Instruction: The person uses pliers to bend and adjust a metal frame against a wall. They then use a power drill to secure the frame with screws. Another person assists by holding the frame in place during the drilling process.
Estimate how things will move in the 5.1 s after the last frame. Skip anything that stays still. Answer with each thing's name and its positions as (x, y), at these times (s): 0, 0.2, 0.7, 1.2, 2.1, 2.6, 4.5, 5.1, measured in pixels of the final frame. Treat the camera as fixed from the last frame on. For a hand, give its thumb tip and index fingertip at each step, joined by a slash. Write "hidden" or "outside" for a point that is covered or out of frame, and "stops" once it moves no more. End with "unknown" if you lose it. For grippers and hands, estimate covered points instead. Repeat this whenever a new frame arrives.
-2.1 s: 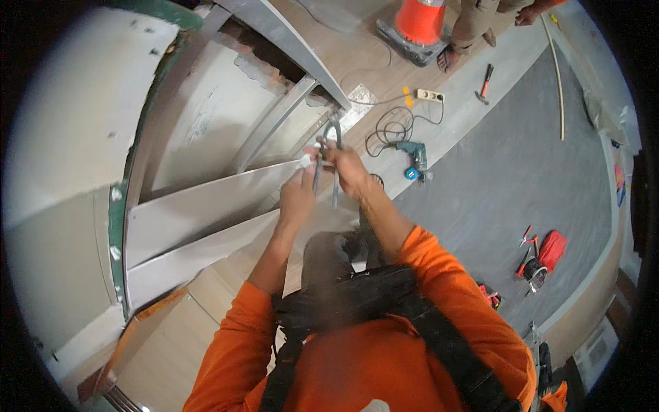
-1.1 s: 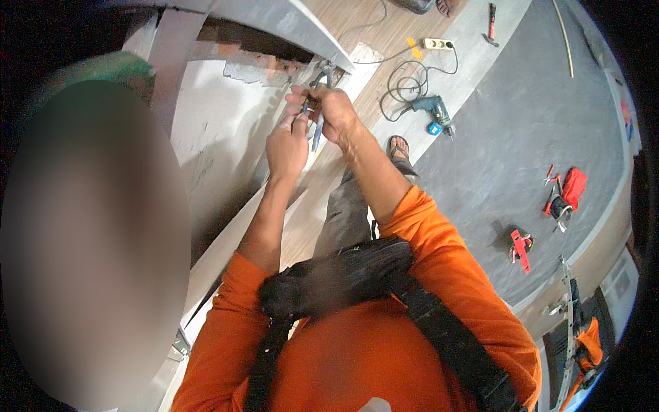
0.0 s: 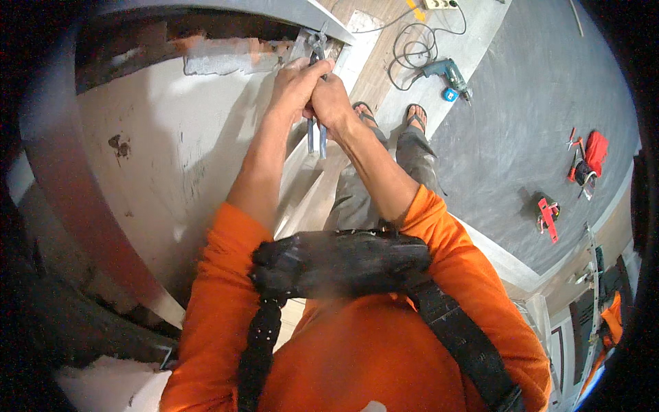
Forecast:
long steel pincer pliers: (318, 88) (317, 87) (305, 82) (309, 91) (326, 90) (301, 85) (334, 62) (294, 92)
left hand: (330, 63)/(323, 73) (328, 53)/(327, 60) (303, 55)/(305, 56) (328, 55)/(315, 70) (308, 81)/(293, 75) (293, 71)/(300, 69) (342, 49)/(334, 60) (311, 51)/(296, 59)
right hand: (306, 74)/(298, 88) (307, 71)/(296, 79) (291, 71)/(283, 72) (297, 74)/(289, 83) (309, 82)/(306, 85) (288, 71)/(282, 78) (330, 81)/(336, 63) (279, 70)/(276, 73)

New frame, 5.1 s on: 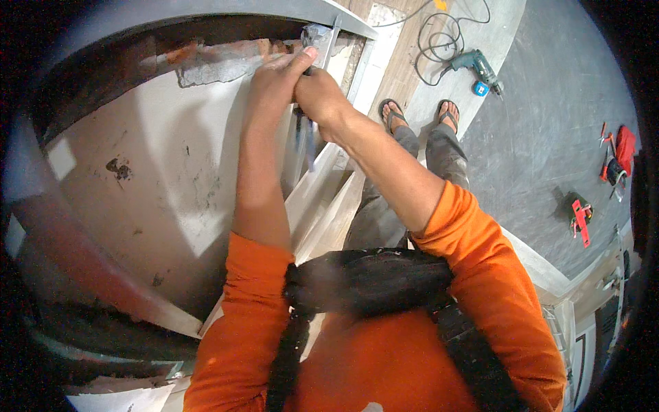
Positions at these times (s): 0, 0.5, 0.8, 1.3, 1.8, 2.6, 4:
long steel pincer pliers: (306, 98) (325, 89) (347, 78) (349, 74) (353, 88) (343, 65) (321, 65)
left hand: (318, 53)/(306, 61) (305, 77)/(295, 66) (317, 94)/(293, 77) (319, 95)/(293, 81) (318, 92)/(291, 79) (305, 84)/(283, 85) (301, 86)/(282, 85)
right hand: (286, 75)/(286, 79) (312, 81)/(328, 80) (335, 75)/(344, 74) (345, 78)/(351, 70) (353, 97)/(345, 78) (342, 60)/(318, 65) (319, 60)/(298, 74)

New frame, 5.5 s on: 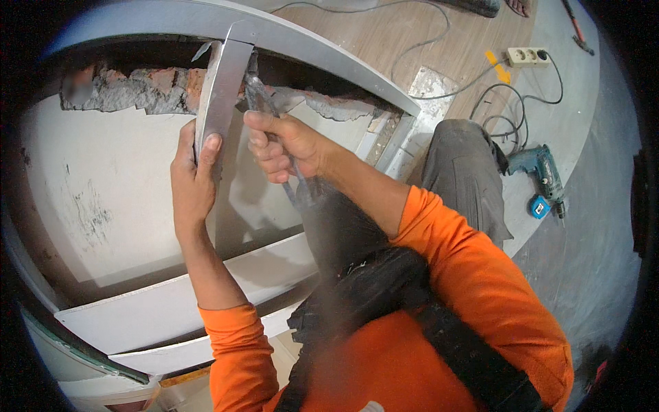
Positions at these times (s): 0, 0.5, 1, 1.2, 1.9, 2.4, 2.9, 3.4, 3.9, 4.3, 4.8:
long steel pincer pliers: (274, 134) (313, 117) (33, 115) hidden hidden hidden hidden hidden hidden hidden hidden
left hand: (214, 134)/(210, 127) (237, 126)/(218, 116) (55, 178)/(84, 128) (22, 203)/(35, 176) unknown
right hand: (249, 113)/(268, 141) (307, 107)/(312, 125) unknown

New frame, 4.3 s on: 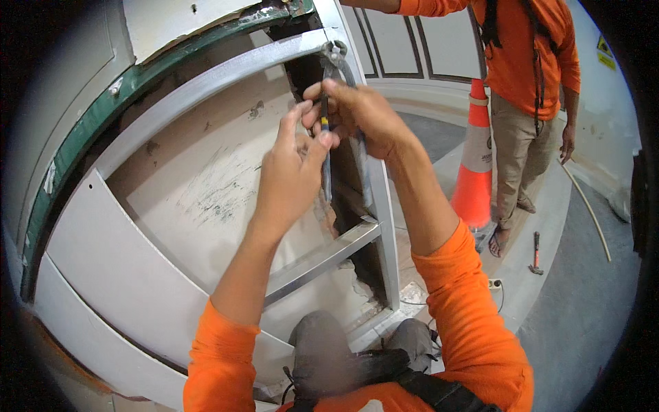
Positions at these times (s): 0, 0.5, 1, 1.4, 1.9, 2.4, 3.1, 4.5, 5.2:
long steel pincer pliers: (340, 115) (394, 101) (345, 75) (341, 84) (338, 93) (350, 85) (355, 79) (329, 81) (325, 82)
left hand: (327, 136)/(313, 120) (274, 72)/(244, 58) (269, 90)/(236, 102) (263, 104)/(237, 116) (260, 111)/(233, 125) (257, 119)/(238, 117) (314, 96)/(304, 86) (244, 130)/(236, 124) (246, 140)/(234, 134)
right hand: (326, 84)/(308, 100) (368, 71)/(364, 87) (335, 52)/(318, 79) (327, 64)/(315, 88) (332, 83)/(328, 102) (337, 72)/(348, 96) (351, 71)/(353, 89) (315, 69)/(314, 93) (311, 68)/(304, 95)

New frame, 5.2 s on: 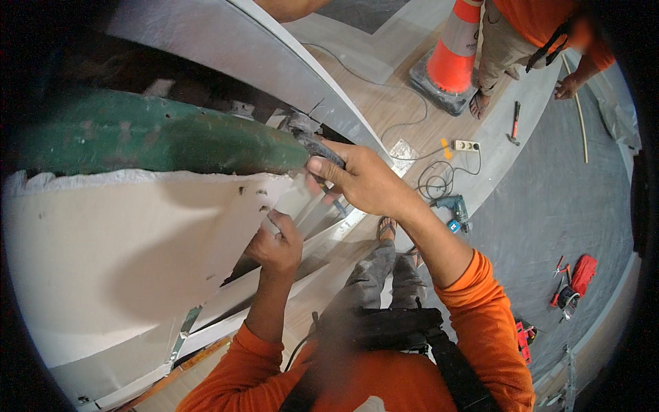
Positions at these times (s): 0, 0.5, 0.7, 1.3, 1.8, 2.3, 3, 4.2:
long steel pincer pliers: (327, 163) (328, 160) (362, 161) (360, 232) (381, 229) (413, 265) (473, 266) (389, 316)
red-handled tin snips: (558, 269) (558, 269) (558, 269) (558, 269) (558, 269) (558, 269) (555, 266) (486, 214)
left hand: (276, 210)/(256, 201) (279, 212)/(260, 200) (318, 227)/(287, 201) (362, 234)/(357, 225) (383, 239)/(381, 239) (413, 272)/(408, 276) (473, 274)/(471, 278) (401, 322)/(395, 323)
right hand: (310, 162)/(310, 174) (319, 162)/(323, 173) (348, 170)/(338, 167) (374, 241)/(367, 231) (461, 315)/(459, 312) (534, 306)/(534, 305) (555, 270)/(557, 265) (506, 257)/(500, 226)

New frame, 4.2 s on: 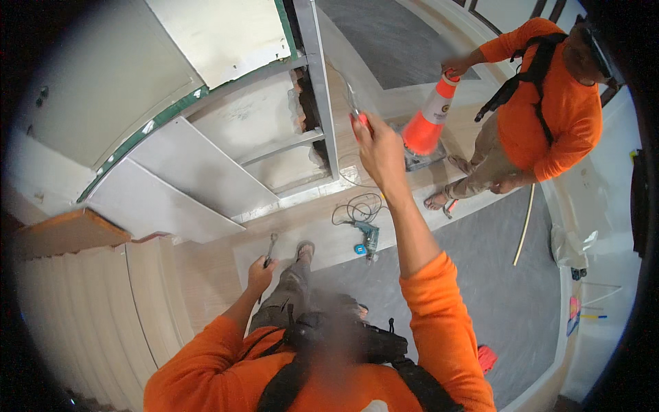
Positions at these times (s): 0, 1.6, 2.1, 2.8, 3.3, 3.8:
long steel pincer pliers: (269, 252) (249, 178) (248, 122) (250, 112) stops
red-handled tin snips: (356, 111) (316, 68) stops
left hand: (275, 262)/(270, 265) (253, 168)/(253, 177) (243, 105)/(249, 102) (230, 90)/(247, 87) stops
right hand: (359, 126)/(362, 119) (318, 68)/(321, 74) (334, 68)/(330, 74) (331, 73)/(327, 73) (319, 70)/(318, 72) (325, 78)/(326, 74)

